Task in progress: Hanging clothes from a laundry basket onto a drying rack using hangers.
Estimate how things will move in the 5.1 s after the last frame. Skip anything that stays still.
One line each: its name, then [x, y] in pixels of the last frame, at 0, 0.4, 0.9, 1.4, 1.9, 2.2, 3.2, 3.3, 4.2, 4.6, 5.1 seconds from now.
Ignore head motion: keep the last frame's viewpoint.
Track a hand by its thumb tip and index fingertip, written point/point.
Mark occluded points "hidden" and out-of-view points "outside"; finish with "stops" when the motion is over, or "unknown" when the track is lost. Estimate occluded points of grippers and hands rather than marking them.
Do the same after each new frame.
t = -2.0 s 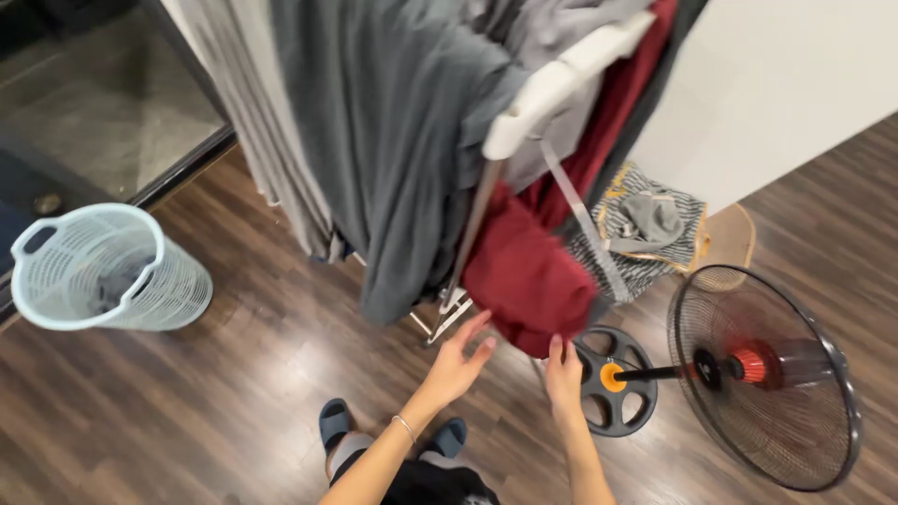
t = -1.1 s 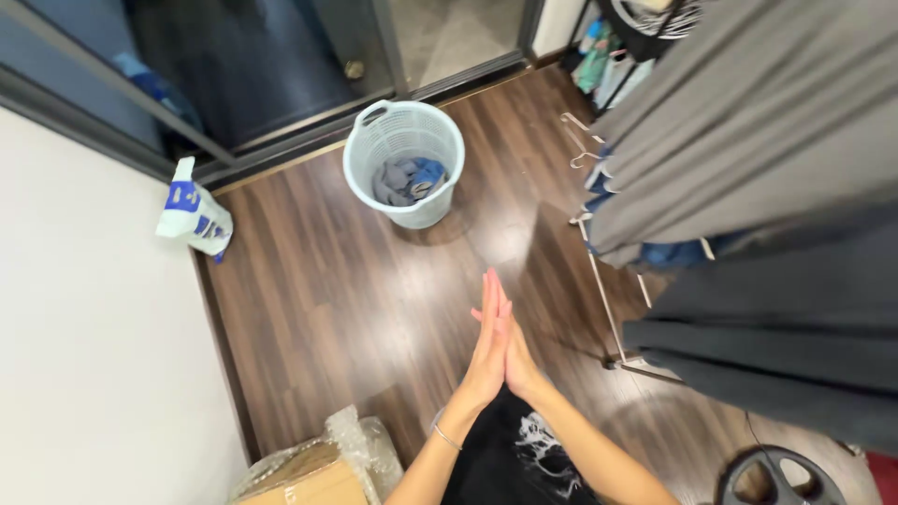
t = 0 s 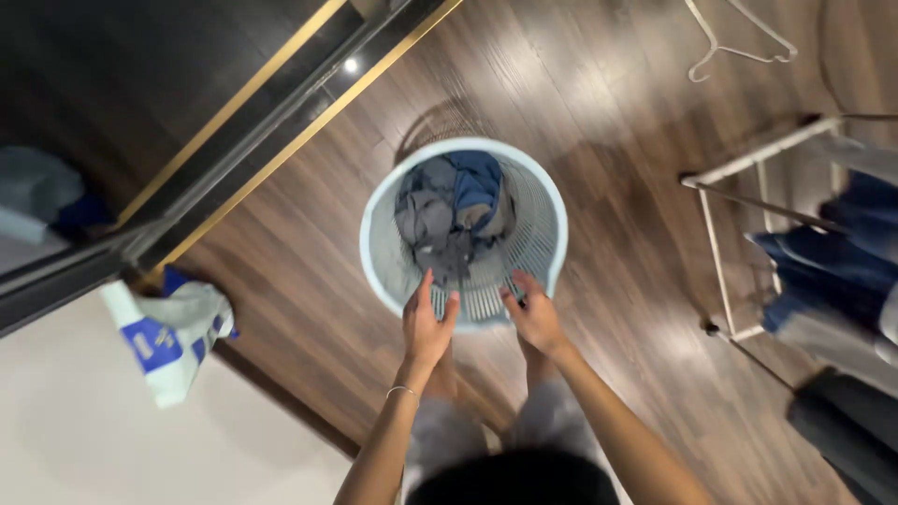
blue and gray pillowcase: [474, 189] [456, 148] [464, 185] [475, 181] [458, 142] [450, 147] [418, 226] [423, 229] [430, 220] [426, 214] [431, 219]
dark blue-gray cloth: [427, 203] [427, 203] [427, 203] [427, 203] [427, 203] [427, 203] [427, 203] [427, 203] [453, 139] [454, 160] [464, 155]
left hand: [456, 291]/[427, 264] [436, 171]/[409, 141] [433, 206]/[414, 188] [446, 201]/[436, 199] [459, 186]/[448, 188] [429, 159]/[393, 155] [400, 216]/[386, 216] [405, 220]/[391, 221] [403, 210]/[391, 208] [407, 194]/[386, 189] [420, 197]/[410, 193]
right hand: [504, 285]/[517, 265] [444, 142]/[471, 108] [469, 181]/[471, 183] [472, 172]/[480, 163] [453, 147]/[458, 105] [457, 143]/[461, 126] [443, 184]/[425, 140] [426, 157]/[405, 128] [414, 157]/[411, 151] [484, 175]/[489, 173] [407, 175]/[410, 167]

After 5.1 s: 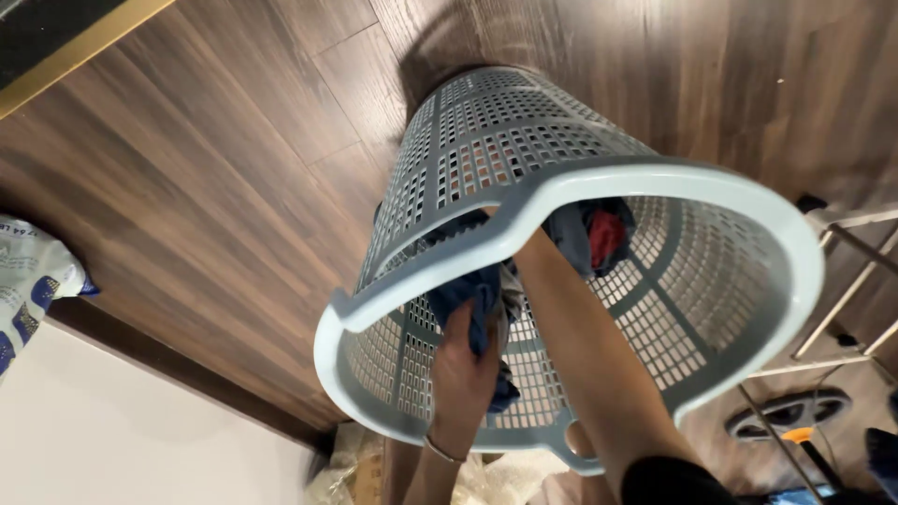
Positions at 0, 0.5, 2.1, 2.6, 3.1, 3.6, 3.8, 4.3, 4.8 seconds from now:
white wire hanger: outside outside outside outside outside [881, 113] [830, 147] outside outside
blue and gray pillowcase: [474, 311] [481, 338] outside [772, 427] [368, 292] [544, 265] [666, 247] outside hidden
left hand: [492, 326]/[472, 299] [473, 353]/[461, 332] outside outside/[727, 475] [355, 330]/[356, 330] unknown
right hand: [459, 217]/[468, 202] [514, 295]/[542, 271] outside [830, 374]/[811, 360] [818, 150]/[845, 146] [878, 148]/[864, 154] outside/[889, 230] outside outside

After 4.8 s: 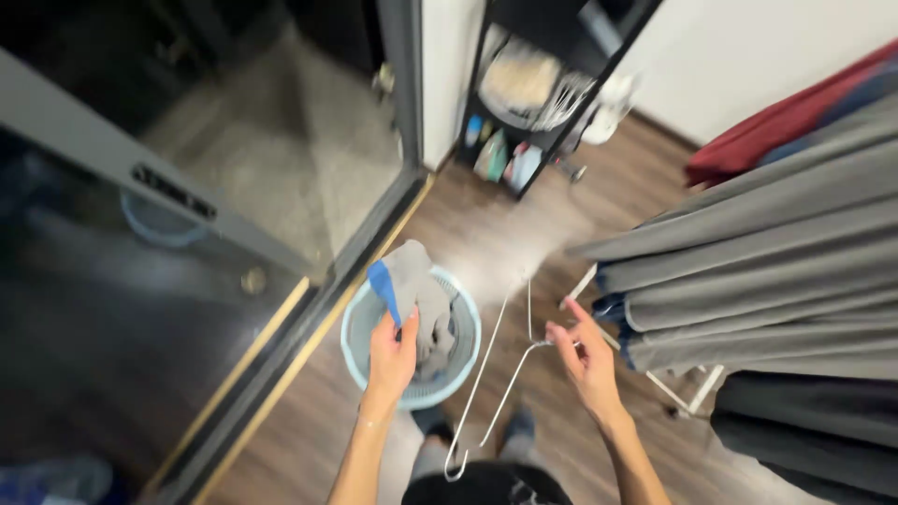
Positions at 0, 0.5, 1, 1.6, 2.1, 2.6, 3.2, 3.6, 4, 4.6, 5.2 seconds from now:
white wire hanger: [512, 358] [515, 394] [629, 445] outside outside outside [714, 446] [643, 452] [646, 431] [651, 407] [646, 411]
blue and gray pillowcase: [414, 302] [556, 417] outside outside outside outside [720, 486] outside [658, 482] outside outside
left hand: [415, 318]/[418, 302] [605, 427]/[621, 380] outside [622, 443]/[645, 433] [730, 496]/[731, 466] outside/[715, 494] [640, 483]/[655, 456] [698, 492]/[708, 469] outside outside outside
right hand: [559, 335]/[563, 348] [634, 413]/[639, 404] outside/[751, 486] outside outside/[758, 483] outside outside outside/[843, 472] outside outside outside

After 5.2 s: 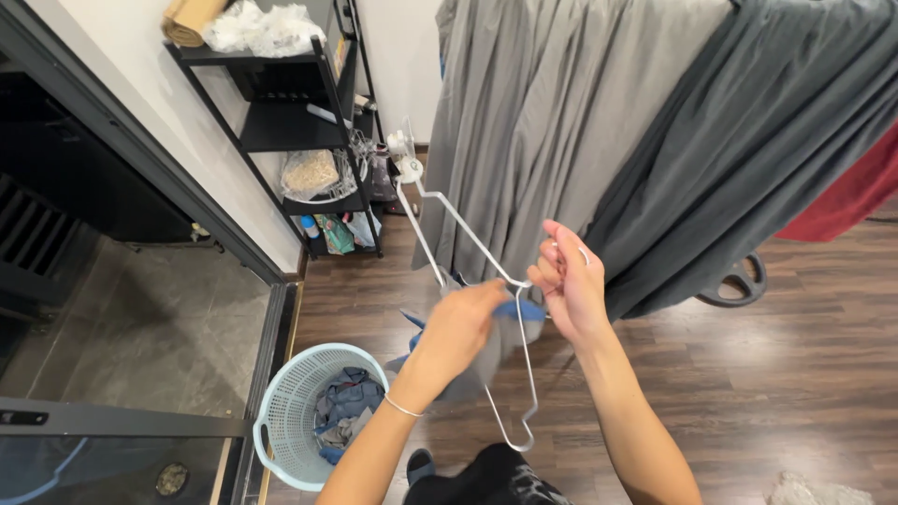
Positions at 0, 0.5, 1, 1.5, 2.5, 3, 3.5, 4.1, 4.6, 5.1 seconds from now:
white wire hanger: [477, 288] [487, 339] [483, 312] [502, 321] [518, 309] [458, 277] [459, 274] [468, 271] [480, 246] [562, 178]
blue and gray pillowcase: [484, 337] [474, 314] [481, 361] [431, 322] [458, 327] [465, 345] [479, 322] [462, 324] [460, 328] [481, 285]
left hand: [488, 311]/[503, 288] [463, 283]/[456, 267] [479, 328]/[460, 291] [433, 285]/[387, 254] [417, 289]/[395, 299] [349, 272]/[332, 290] [346, 272]/[330, 292] [354, 270]/[338, 289] [347, 260]/[341, 253] [367, 257]/[359, 222]
right hand: [565, 232]/[547, 228] [523, 251]/[506, 247] [540, 239]/[521, 238] [532, 244]/[512, 245] [527, 281]/[513, 289] [576, 308]/[565, 316] [606, 281]/[597, 294] [557, 290]/[590, 257] [575, 277]/[585, 290] [645, 217]/[642, 249]

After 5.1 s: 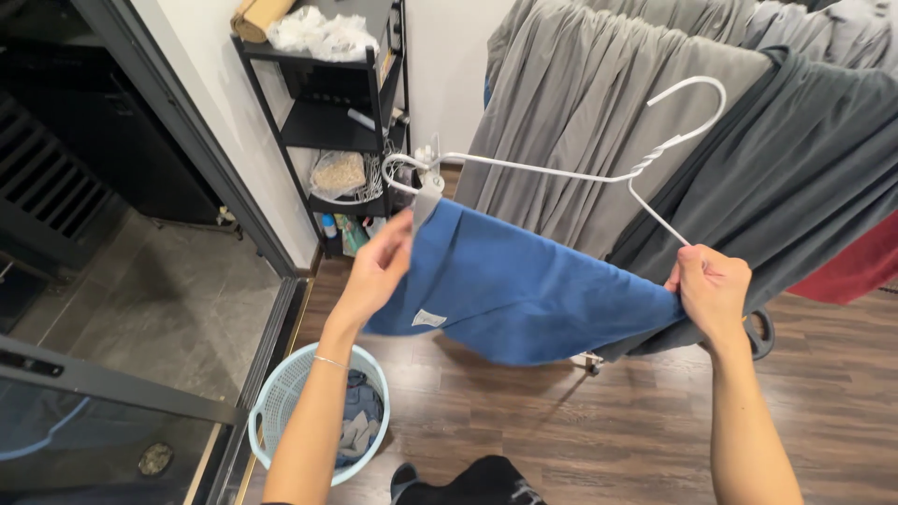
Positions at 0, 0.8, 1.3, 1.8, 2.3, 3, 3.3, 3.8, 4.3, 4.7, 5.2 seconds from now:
white wire hanger: [603, 196] [708, 146] [571, 113] [489, 133] [445, 196] [462, 238] [459, 242] [486, 241] [442, 249] [415, 275] [444, 303]
blue and gray pillowcase: [512, 288] [532, 244] [490, 215] [464, 246] [454, 280] [453, 326] [467, 316] [449, 319] [419, 311] [391, 310] [400, 328]
blue and gray pillowcase: [356, 438] [356, 438] [356, 438] [356, 438] [356, 438] [356, 438] [356, 438] [356, 438] [356, 438] [356, 438] [331, 395]
left hand: [407, 244]/[404, 211] [393, 207]/[399, 211] [527, 291]/[501, 264] [578, 305]/[569, 307] [473, 296]/[447, 282] [357, 284]/[348, 287] [383, 282]/[370, 282] [327, 285]/[330, 291] [332, 366]/[326, 363] [347, 417]/[338, 411] [390, 426]/[360, 420]
right hand: [682, 243]/[675, 275] [803, 232]/[777, 283] [685, 202]/[656, 254] [580, 203]/[578, 257] [535, 244]/[528, 279] [555, 263]/[564, 294] [551, 268]/[559, 297] [572, 263]/[582, 290] [500, 287]/[495, 310] [434, 327]/[429, 345] [443, 351]/[445, 369]

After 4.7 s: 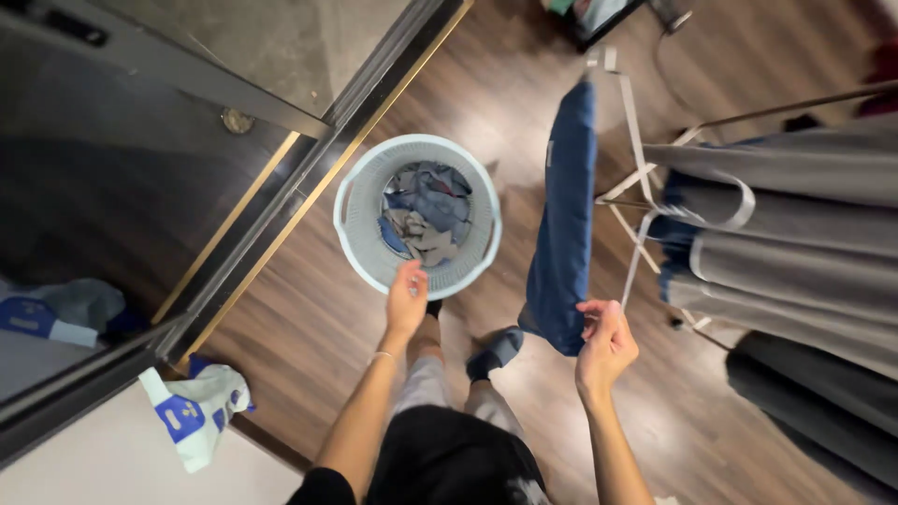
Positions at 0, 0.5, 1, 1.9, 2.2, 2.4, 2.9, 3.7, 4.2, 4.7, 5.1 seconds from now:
white wire hanger: [638, 203] [615, 222] [609, 229] [673, 198] [865, 223] outside outside outside outside outside outside
blue and gray pillowcase: [564, 224] [531, 198] [541, 217] [657, 222] [710, 201] outside outside outside outside [869, 304] outside
blue and gray pillowcase: [418, 236] [418, 240] [434, 220] [635, 399] [658, 420] [659, 376] [653, 303] [678, 317] [668, 330] [712, 397] [668, 368]
left hand: [425, 275]/[418, 260] [453, 270]/[428, 245] [420, 249]/[419, 237] [672, 420]/[725, 441] [705, 448]/[794, 474] [603, 331]/[709, 326] [469, 181]/[494, 153] [553, 235]/[652, 89] [594, 179]/[601, 167] [753, 419]/[740, 357] [773, 415]/[772, 338]
right hand: [612, 304]/[582, 311] [571, 280]/[555, 291] [569, 292]/[545, 299] [662, 381]/[661, 341] [747, 389]/[735, 386] [843, 396]/[840, 408] outside outside outside outside/[894, 436] [844, 483]/[857, 400]

